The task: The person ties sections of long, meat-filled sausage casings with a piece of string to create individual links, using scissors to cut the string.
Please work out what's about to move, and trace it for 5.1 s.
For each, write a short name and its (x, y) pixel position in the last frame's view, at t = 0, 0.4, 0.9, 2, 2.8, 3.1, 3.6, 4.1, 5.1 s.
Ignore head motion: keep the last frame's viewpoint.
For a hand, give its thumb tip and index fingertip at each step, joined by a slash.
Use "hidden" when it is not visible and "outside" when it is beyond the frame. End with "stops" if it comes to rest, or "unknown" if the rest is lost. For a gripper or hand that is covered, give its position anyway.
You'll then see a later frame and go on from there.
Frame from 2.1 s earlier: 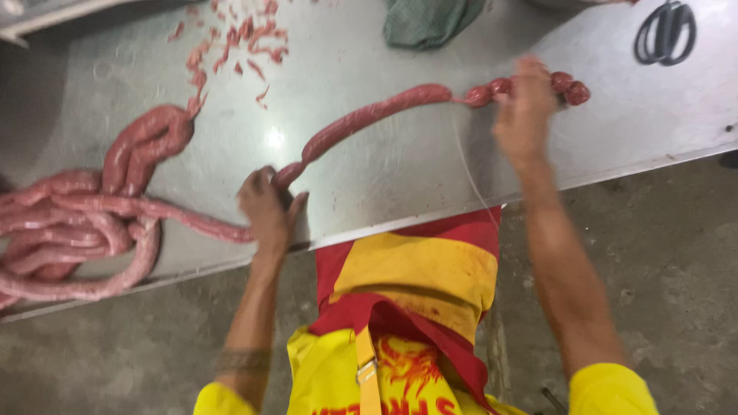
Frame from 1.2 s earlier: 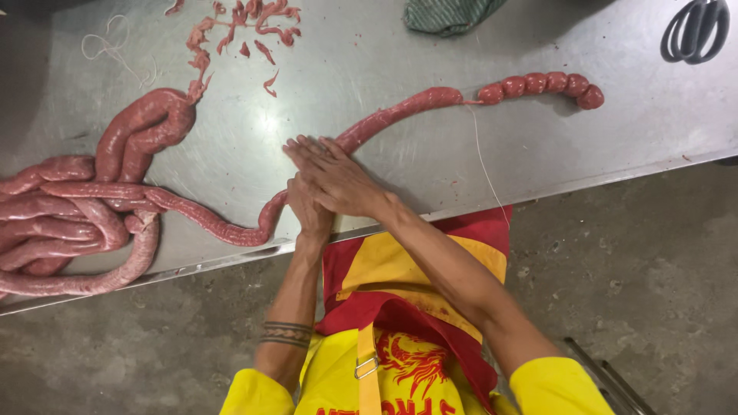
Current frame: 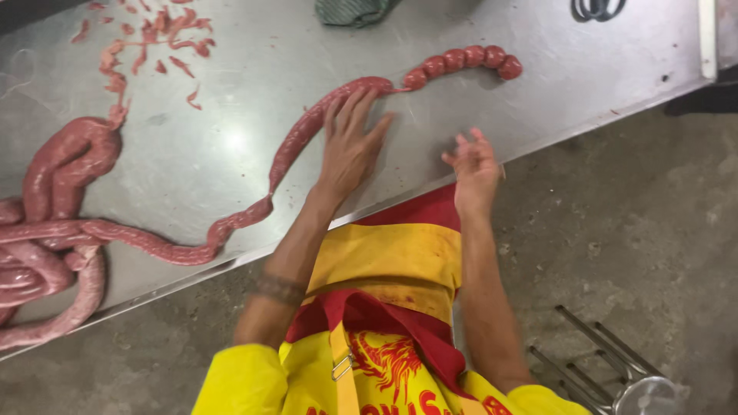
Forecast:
long meat-filled sausage casing: (294, 141) (299, 144) (307, 146) (320, 147) (317, 142) (326, 116) (312, 150) (305, 157) (308, 169)
white tying string: (461, 184) (471, 193) (477, 105) (423, 146) (440, 167) (453, 157) (490, 197) (468, 76) (459, 94)
left hand: (371, 140)/(382, 118) (387, 107)/(402, 95) (383, 110)/(384, 67) (415, 80)/(417, 58) (386, 117)/(375, 68) (342, 104)/(323, 98) (392, 115)/(414, 100) (377, 107)/(371, 66) (357, 130)/(347, 88)
right hand: (451, 159)/(476, 136) (552, 308)/(542, 291) (528, 96)/(560, 59) (422, 179)/(423, 164) (541, 176)/(565, 158) (497, 69)/(530, 28) (661, 361)/(660, 367) (414, 93)/(417, 90) (487, 77)/(488, 51)

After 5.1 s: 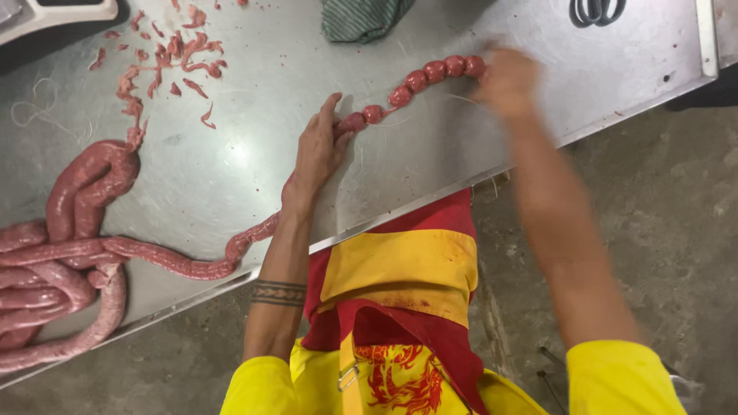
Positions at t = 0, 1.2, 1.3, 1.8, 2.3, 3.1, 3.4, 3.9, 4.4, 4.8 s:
long meat-filled sausage casing: (300, 173) (302, 176) (309, 160) (292, 156) (299, 160) (302, 166) (307, 163) (303, 152) (287, 115) (289, 123)
white tying string: (452, 97) (385, 141) (399, 158) (455, 228) (454, 233) (454, 244) (423, 304) (418, 222) (440, 221) (471, 128)
left hand: (349, 133)/(338, 92) (328, 154)/(308, 115) (322, 147)/(307, 115) (321, 144)/(332, 136) (318, 160)/(288, 126) (306, 175)/(333, 156) (316, 174)/(327, 165) (312, 154)/(323, 141) (304, 119)/(312, 113) (291, 140)/(288, 98)
right hand: (482, 79)/(482, 53) (402, 108)/(408, 83) (341, 185)/(342, 156) (567, 331)/(574, 309) (400, 111)/(406, 100) (558, 290)/(550, 278) (550, 348)/(545, 346) (468, 114)/(507, 77) (576, 324)/(573, 329) (659, 136)/(691, 111)

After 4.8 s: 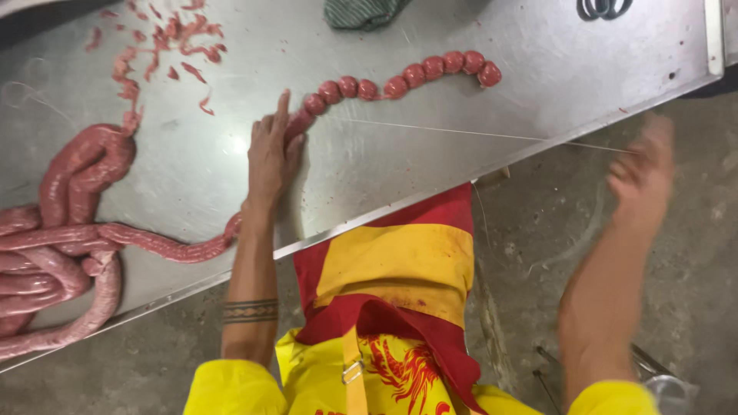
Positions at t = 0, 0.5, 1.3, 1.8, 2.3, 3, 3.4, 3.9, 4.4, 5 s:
long meat-filled sausage casing: (297, 123) (278, 130) (285, 169) (269, 150) (279, 172) (250, 160) (273, 165) (250, 162) (267, 103) (319, 167)
white tying string: (473, 133) (354, 193) (458, 118) (436, 222) (429, 147) (382, 224) (463, 229) (407, 197) (500, 228) (457, 218)
left hand: (299, 141)/(298, 99) (282, 135)/(273, 122) (289, 180)/(259, 150) (288, 156)/(295, 147) (283, 184)/(239, 155) (253, 167)/(245, 163) (276, 183)/(286, 171) (255, 174)/(249, 180) (260, 115)/(257, 124) (312, 188)/(314, 183)
right hand: (655, 140)/(684, 117) (408, 246)/(410, 231) (544, 90)/(568, 57) (594, 311)/(581, 305) (499, 108)/(522, 72) (497, 281)/(490, 277) (678, 319)/(659, 314) (418, 112)/(436, 63) (562, 295)/(550, 288) (400, 93)/(405, 88)

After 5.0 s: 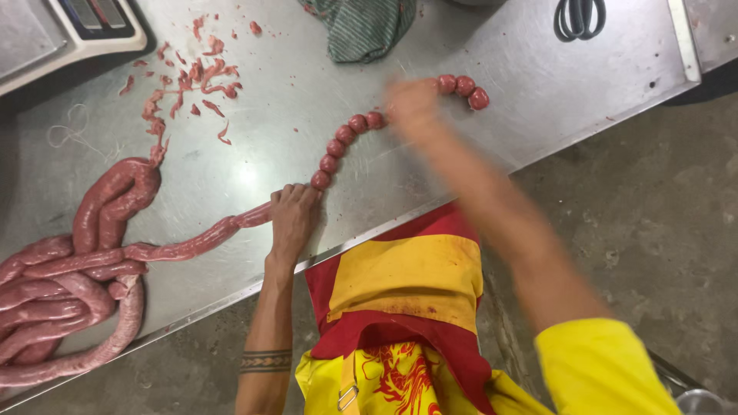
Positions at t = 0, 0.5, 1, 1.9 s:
long meat-filled sausage casing: (319, 181) (292, 148) (305, 192) (297, 188)
white tying string: (458, 225) (425, 219) (418, 195) (435, 167)
left hand: (314, 201)/(315, 196) (285, 163)/(285, 167) (306, 203)/(295, 209) (285, 217)/(260, 175)
right hand: (393, 108)/(398, 103) (605, 323)/(591, 324) (532, 195)/(524, 190) (517, 128)/(541, 98)

